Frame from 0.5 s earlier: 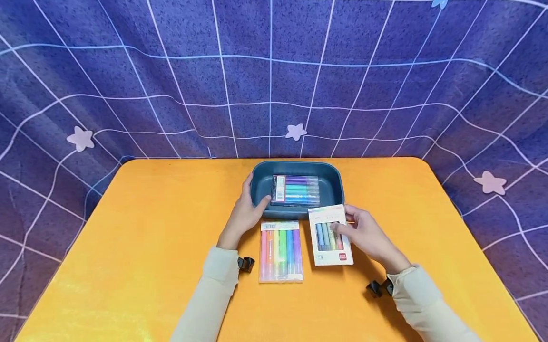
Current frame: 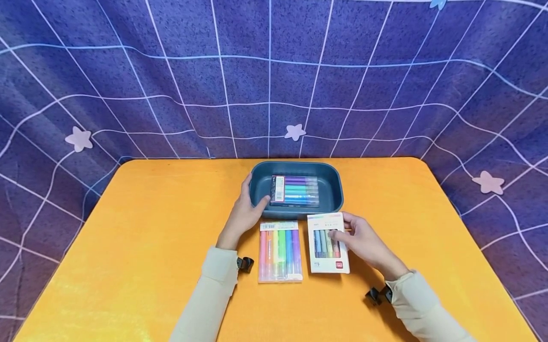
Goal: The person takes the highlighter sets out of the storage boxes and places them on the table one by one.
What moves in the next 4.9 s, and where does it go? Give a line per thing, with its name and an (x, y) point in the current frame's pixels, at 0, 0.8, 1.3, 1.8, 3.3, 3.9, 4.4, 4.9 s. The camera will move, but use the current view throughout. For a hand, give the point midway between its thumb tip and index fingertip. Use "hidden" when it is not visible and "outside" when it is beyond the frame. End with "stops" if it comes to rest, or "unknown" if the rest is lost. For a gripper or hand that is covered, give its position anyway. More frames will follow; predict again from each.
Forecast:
white cardboard highlighter box: (328, 243) (325, 247) (324, 248) (323, 249) stops
right hand: (323, 226) (320, 230) (318, 232) (317, 236) (323, 241) (329, 239) (333, 231) (328, 215)

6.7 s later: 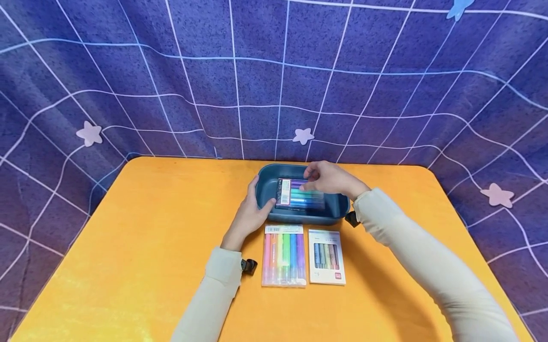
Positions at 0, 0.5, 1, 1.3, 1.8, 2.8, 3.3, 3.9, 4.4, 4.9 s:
right hand: (297, 184) (295, 181) (290, 182) (287, 182) (287, 185) (282, 194) (286, 195) (291, 198) (295, 198) (296, 191)

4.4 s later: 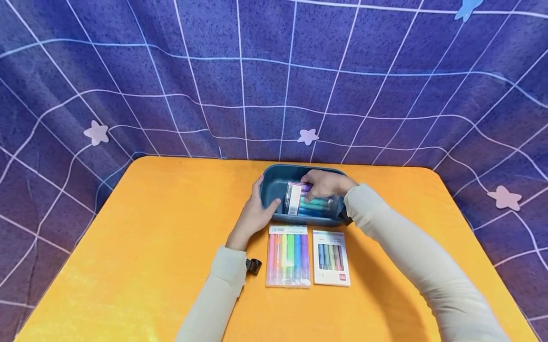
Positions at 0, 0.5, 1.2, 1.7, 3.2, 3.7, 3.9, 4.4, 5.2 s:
clear pack of blue, green and purple highlighters: (310, 199) (314, 196) (317, 192) (324, 191) (358, 197) (367, 203) (371, 208) (379, 221) (384, 246)
right hand: (300, 198) (301, 192) (303, 186) (311, 185) (351, 190) (360, 195) (364, 199) (371, 208) (377, 227)

